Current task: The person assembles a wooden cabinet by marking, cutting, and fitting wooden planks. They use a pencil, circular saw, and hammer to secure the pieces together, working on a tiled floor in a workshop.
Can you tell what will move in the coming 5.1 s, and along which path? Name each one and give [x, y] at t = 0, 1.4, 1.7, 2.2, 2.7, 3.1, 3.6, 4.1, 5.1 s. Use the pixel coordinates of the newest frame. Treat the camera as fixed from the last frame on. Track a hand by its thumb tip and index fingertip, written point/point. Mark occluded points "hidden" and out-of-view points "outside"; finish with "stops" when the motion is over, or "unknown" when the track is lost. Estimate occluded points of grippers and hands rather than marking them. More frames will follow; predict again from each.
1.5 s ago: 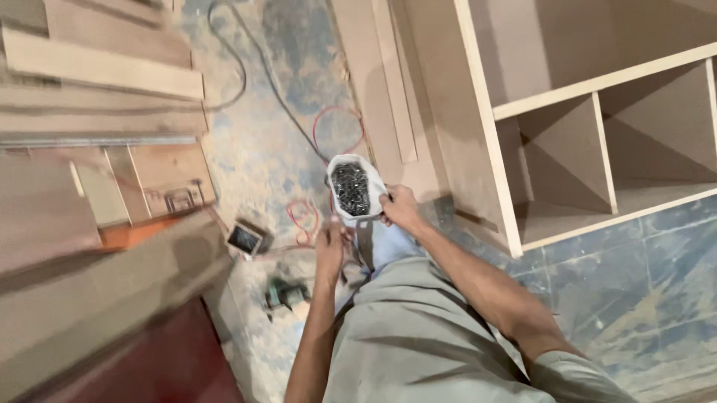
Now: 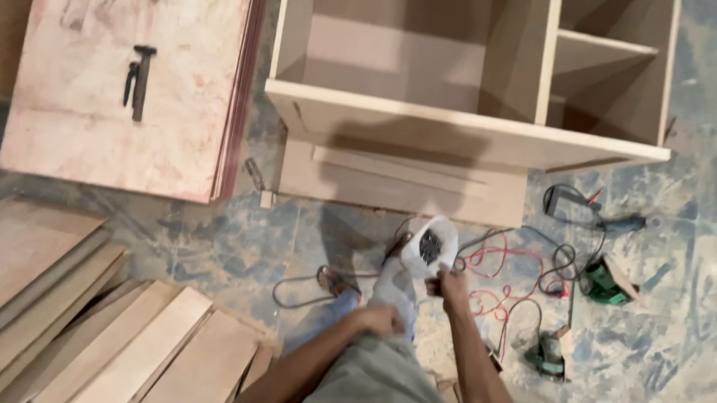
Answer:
white plastic container of nails: [430, 247] [336, 192] [315, 173] hidden hidden hidden [311, 172] stops
ball-peen hammer: [141, 82] [141, 82] [141, 82] [141, 82] [143, 77] [175, 90] [290, 164] [396, 209] [426, 230]
left hand: [397, 338]/[398, 336] [281, 187]/[283, 188] [211, 172]/[200, 167] [205, 163]/[190, 159] [207, 164]/[192, 160] [206, 162]/[189, 158] [239, 152]/[238, 145] [314, 165]/[315, 164] [365, 178]/[366, 177]
right hand: [441, 265]/[436, 273] [352, 191]/[349, 184] [332, 172]/[335, 166] [189, 104]/[184, 96] [154, 106]/[151, 96] [191, 112]/[193, 109] [304, 178]/[308, 175] [394, 214]/[395, 218] [422, 230]/[422, 233]

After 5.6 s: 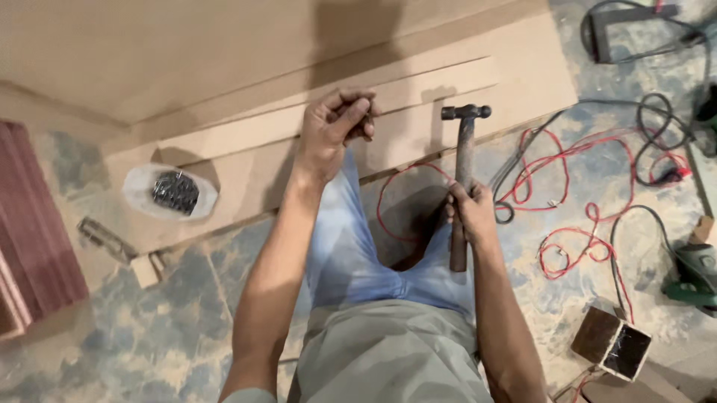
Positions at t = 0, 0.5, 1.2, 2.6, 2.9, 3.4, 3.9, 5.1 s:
ball-peen hammer: [463, 179] [445, 190] [449, 173] [490, 127] [486, 110] [477, 101] stops
long narrow wooden strip: [305, 122] [305, 122] [272, 132] [305, 117] stops
small metal nail: [369, 116] hidden hidden [437, 84] stops
left hand: [362, 101]/[370, 91] [284, 91]/[287, 87] [231, 122]/[228, 114] [439, 86]/[438, 80] [440, 87]/[439, 82] [439, 88]/[439, 81] [441, 87]/[441, 82] [418, 112]/[424, 101]
right hand: [452, 180]/[452, 188] [436, 192]/[437, 201] [439, 178]/[439, 186] [481, 142]/[481, 154] [483, 136]/[491, 134] [476, 128]/[487, 122] stops

